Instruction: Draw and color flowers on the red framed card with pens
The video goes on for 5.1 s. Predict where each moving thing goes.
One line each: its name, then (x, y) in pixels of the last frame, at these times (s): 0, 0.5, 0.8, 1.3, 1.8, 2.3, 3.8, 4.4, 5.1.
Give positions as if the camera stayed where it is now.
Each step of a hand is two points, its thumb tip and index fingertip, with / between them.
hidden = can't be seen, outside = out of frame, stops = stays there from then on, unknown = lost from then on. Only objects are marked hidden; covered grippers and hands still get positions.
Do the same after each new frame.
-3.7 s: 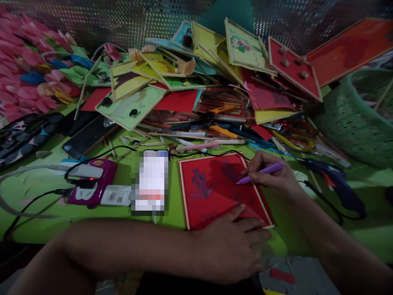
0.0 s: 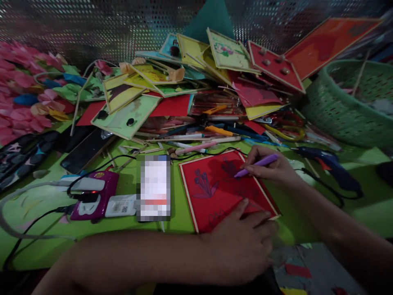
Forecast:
purple pen: (256, 166) (256, 168) (255, 168) (254, 170) (251, 170) (250, 172) (262, 170) (255, 170) (250, 173)
left hand: (274, 259)/(267, 245) (276, 262)/(272, 249) (265, 253)/(278, 245) (272, 259)/(271, 247) (275, 260)/(269, 246) (276, 260)/(269, 245) (272, 258)/(267, 244) (271, 258)/(269, 244) (276, 260)/(268, 246)

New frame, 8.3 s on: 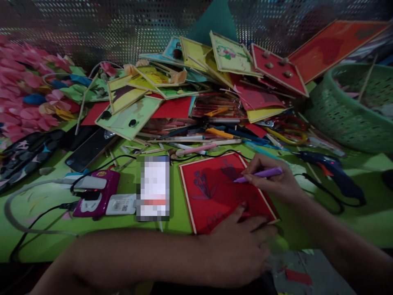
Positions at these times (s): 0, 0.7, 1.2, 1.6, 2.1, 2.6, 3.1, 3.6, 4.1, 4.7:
purple pen: (259, 175) (249, 177) (257, 176) (261, 175) (255, 177) (249, 179) (258, 177) (261, 177) (254, 178) (250, 179)
right hand: (244, 175)/(251, 178) (237, 177)/(242, 179) (245, 176)/(251, 178) (249, 176)/(254, 179) (240, 178)/(248, 179) (236, 179)/(242, 180) (244, 178)/(251, 180) (246, 177)/(254, 180) (240, 179)/(246, 181) (237, 180)/(243, 181)

